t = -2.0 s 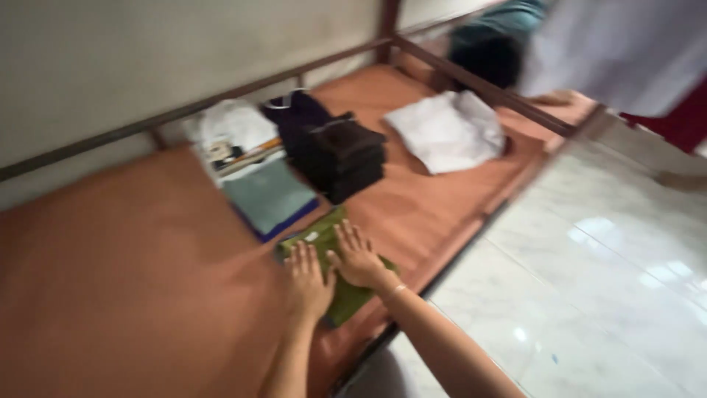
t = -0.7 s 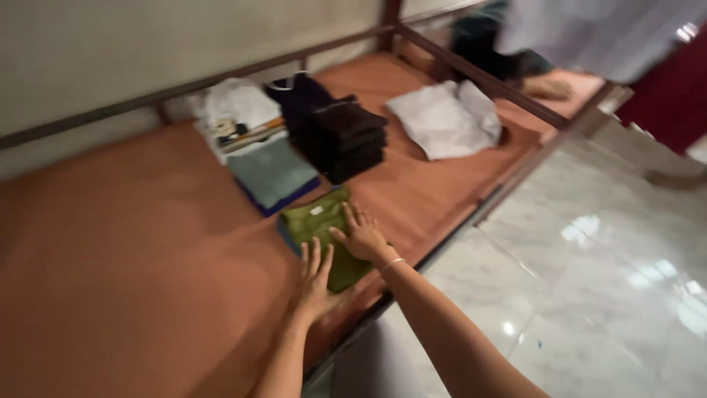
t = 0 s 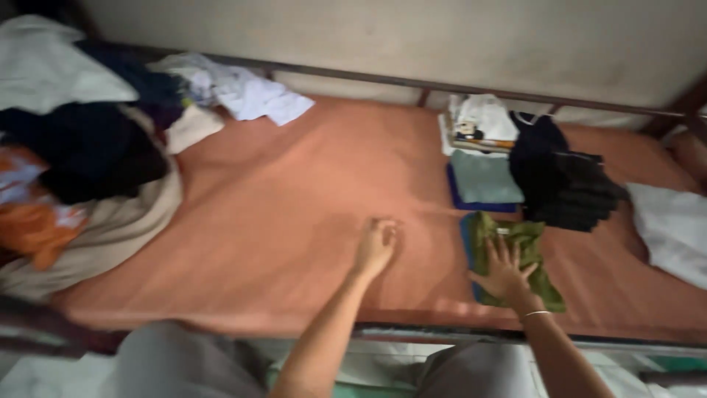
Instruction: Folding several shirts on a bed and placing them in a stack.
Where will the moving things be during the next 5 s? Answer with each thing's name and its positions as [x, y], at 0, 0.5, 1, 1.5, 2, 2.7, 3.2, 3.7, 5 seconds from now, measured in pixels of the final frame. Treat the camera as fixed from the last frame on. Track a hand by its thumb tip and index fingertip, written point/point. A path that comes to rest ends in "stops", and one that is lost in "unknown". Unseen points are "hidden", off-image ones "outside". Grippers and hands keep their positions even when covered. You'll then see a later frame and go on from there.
orange and white printed jersey: [31, 210] [31, 210] outside [43, 215] [227, 255] [385, 205] [293, 256] [311, 254] [310, 240]
left hand: [393, 232]/[393, 224] [160, 221]/[155, 214] [94, 237]/[59, 231] [162, 194]/[169, 187] [276, 245]/[245, 217] [287, 278]/[279, 253] [139, 184]/[153, 176] [240, 259]/[234, 237] [175, 249]/[173, 253]
right hand: [463, 274]/[487, 237] [435, 278]/[455, 245] [301, 269]/[302, 255] [277, 263]/[278, 247] [325, 199]/[333, 193] [510, 129]/[488, 118] [557, 170]/[554, 174] [365, 260]/[362, 240] [430, 238]/[427, 239]

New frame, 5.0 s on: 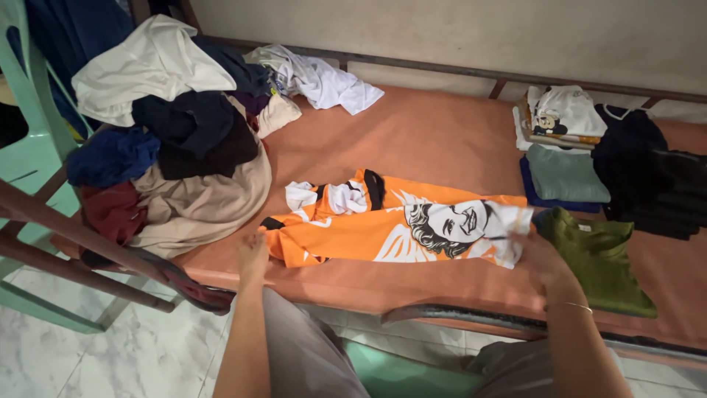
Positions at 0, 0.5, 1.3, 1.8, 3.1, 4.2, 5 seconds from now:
orange and white printed jersey: [392, 227] [395, 223] [387, 228] [397, 212] [399, 139] [394, 193] [394, 197]
left hand: [264, 231]/[261, 235] [246, 209]/[257, 211] [253, 227]/[253, 225] [220, 179]/[217, 169] [255, 155]/[264, 147] [279, 244]/[276, 240] [296, 258]/[299, 243]
right hand: [516, 229]/[510, 230] [547, 196]/[533, 197] [501, 265]/[516, 262] [606, 181]/[603, 186] [583, 206]/[585, 215] [540, 260]/[542, 261] [484, 270]/[497, 263]

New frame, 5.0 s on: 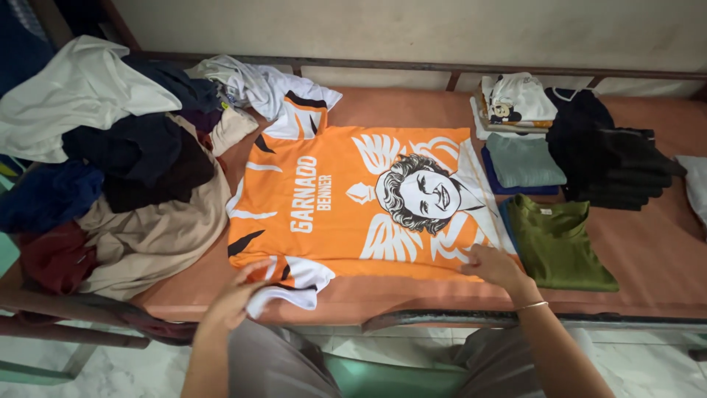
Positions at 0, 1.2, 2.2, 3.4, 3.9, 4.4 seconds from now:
left hand: [267, 282]/[270, 265] [303, 165]/[284, 154] [307, 176]/[293, 160] [259, 232]/[245, 213] [225, 283]/[238, 262] [233, 268]/[246, 253]
right hand: [461, 269]/[473, 261] [402, 168]/[410, 153] [372, 184]/[376, 166] [458, 224]/[462, 209] [491, 277]/[485, 266] [500, 281]/[495, 268]

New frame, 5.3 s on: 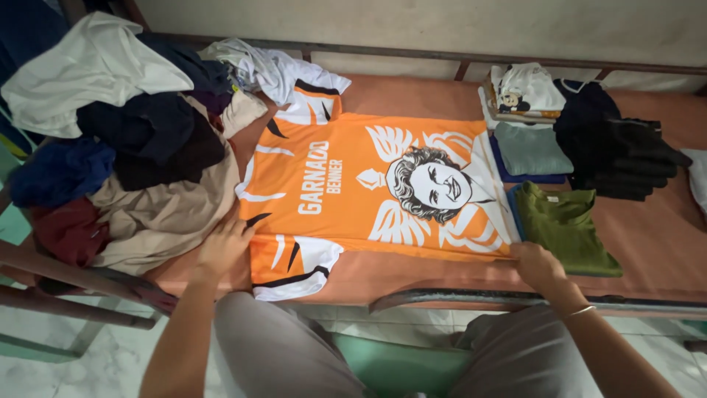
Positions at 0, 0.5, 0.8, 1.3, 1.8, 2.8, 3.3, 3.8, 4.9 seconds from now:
left hand: [241, 237]/[248, 228] [248, 237]/[254, 226] [235, 246]/[247, 232] [248, 190]/[251, 190] [259, 174]/[256, 174] [262, 198]/[244, 202] [264, 189]/[263, 195] [283, 207]/[274, 190] [321, 212]/[304, 191]
right hand: [516, 256]/[511, 255] [521, 263]/[518, 257] [526, 272]/[526, 270] [522, 215]/[520, 214] [504, 187]/[502, 181] [399, 212]/[407, 205] [327, 204]/[333, 212] [328, 208]/[333, 192] [368, 201]/[373, 188]

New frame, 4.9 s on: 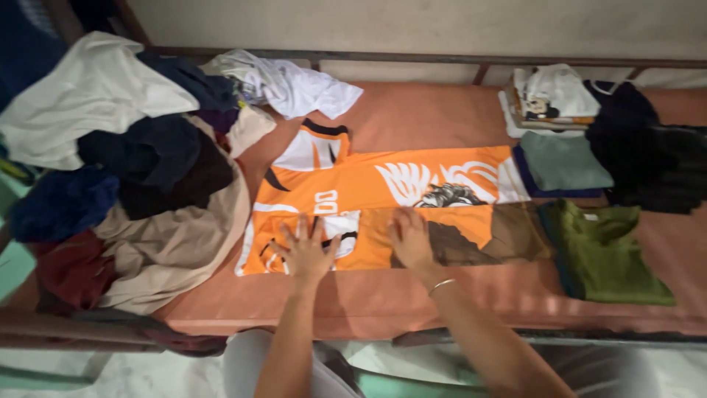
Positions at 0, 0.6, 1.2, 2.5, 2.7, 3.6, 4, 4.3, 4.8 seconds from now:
orange and white printed jersey: [387, 208] [387, 208] [387, 208] [387, 202] [388, 225] [394, 240] stops
left hand: [338, 239]/[320, 216] [329, 241]/[299, 215] [316, 194]/[303, 181] [258, 143]/[254, 134] [245, 196]/[244, 188] [247, 243]/[242, 235] [281, 245]/[278, 225] [326, 255]/[306, 229] [288, 244]/[268, 234]
right hand: [388, 225]/[393, 210] [510, 227]/[522, 208] [478, 188]/[481, 175] [519, 161]/[523, 159] [531, 205]/[534, 199] [538, 242]/[539, 235] [513, 242]/[516, 233] [476, 268]/[491, 230] [459, 248]/[469, 229]

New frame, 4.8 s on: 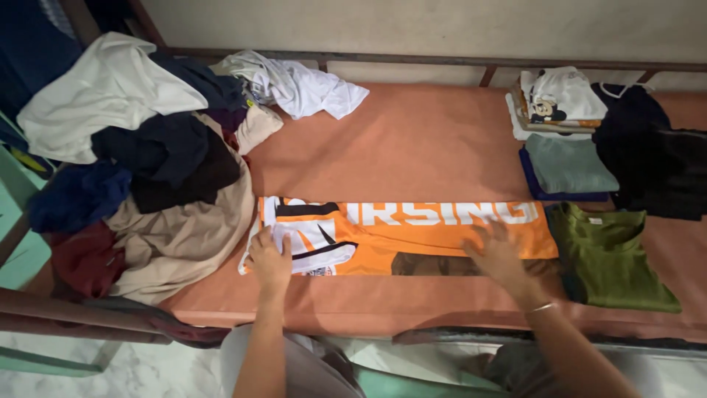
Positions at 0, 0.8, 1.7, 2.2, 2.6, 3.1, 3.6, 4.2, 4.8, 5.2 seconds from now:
left hand: [290, 235]/[270, 225] [281, 239]/[278, 233] [274, 223]/[274, 208] [264, 215]/[260, 196] [329, 219]/[306, 205] [289, 239]/[274, 238] [283, 232]/[275, 234] [320, 230]/[315, 215] [312, 211]/[279, 195] [318, 209]/[280, 194]
right hand: [461, 243]/[472, 225] [348, 223]/[345, 209] [341, 218]/[355, 206] [370, 220]/[379, 200] [367, 217]/[371, 203] [351, 234]/[358, 233] [355, 230]/[362, 227] [337, 228]/[338, 216] [466, 213]/[481, 198] [521, 217]/[539, 201]

